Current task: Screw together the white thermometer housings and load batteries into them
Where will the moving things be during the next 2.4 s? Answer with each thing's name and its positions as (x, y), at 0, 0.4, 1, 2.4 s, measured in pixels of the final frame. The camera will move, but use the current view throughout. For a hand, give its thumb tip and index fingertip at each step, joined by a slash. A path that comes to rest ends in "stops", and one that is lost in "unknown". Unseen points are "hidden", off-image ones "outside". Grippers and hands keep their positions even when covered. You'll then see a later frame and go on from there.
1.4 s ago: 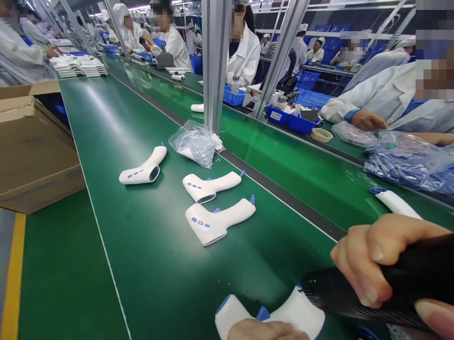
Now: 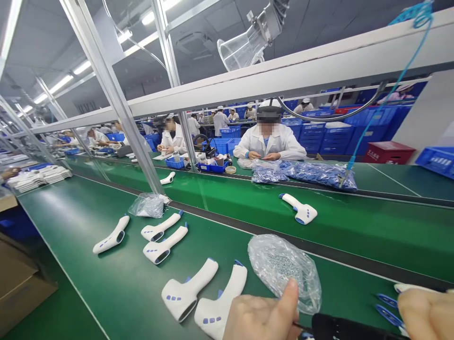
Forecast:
white thermometer housing: (301, 210) (303, 209) (332, 297) (372, 317)
left hand: (289, 315)/(295, 282) (335, 232)/(316, 208) (374, 337)/(366, 295) outside/(373, 310)

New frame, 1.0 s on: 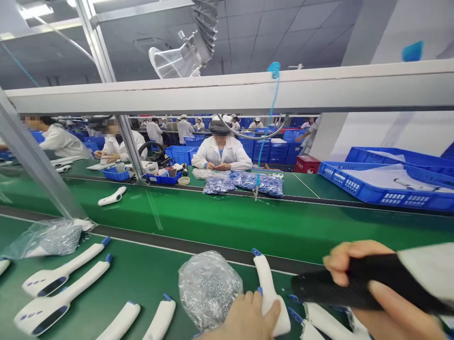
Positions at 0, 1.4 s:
white thermometer housing: (270, 297) (295, 307)
left hand: outside/(276, 299) outside/(280, 313)

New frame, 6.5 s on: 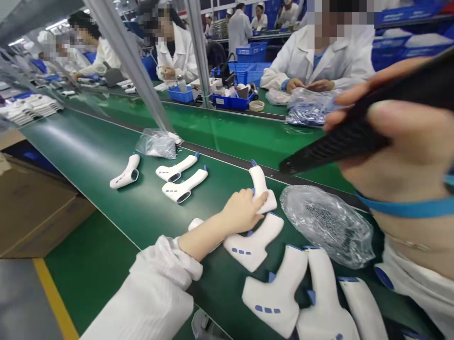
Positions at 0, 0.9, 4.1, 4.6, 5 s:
white thermometer housing: (262, 192) (261, 194) (260, 209) stops
white thermometer housing: (183, 188) (183, 188) (183, 188) (183, 188) (191, 197)
left hand: (262, 213)/(266, 193) (266, 218)/(269, 195) (409, 240)/(384, 238) (303, 183)/(295, 173) (201, 193)/(198, 193)

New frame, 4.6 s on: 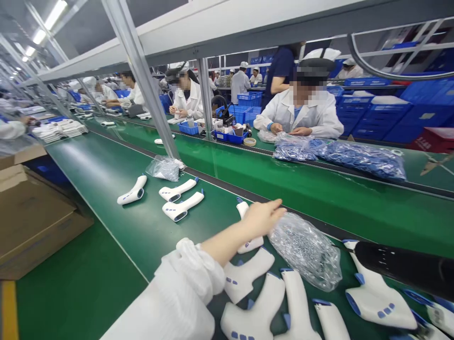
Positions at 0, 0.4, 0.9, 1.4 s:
white thermometer housing: (181, 208) (189, 216) (190, 220) (189, 221)
left hand: (279, 209)/(275, 201) (198, 212)/(196, 212) (203, 217)/(200, 218) (203, 216)/(200, 219)

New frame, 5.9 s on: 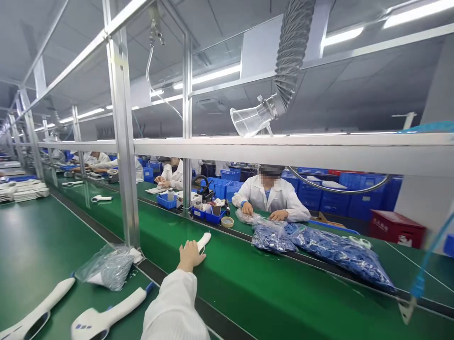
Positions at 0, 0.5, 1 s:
white thermometer housing: (201, 245) (127, 339) outside
left hand: (207, 248)/(204, 240) outside/(135, 321) outside/(141, 327)

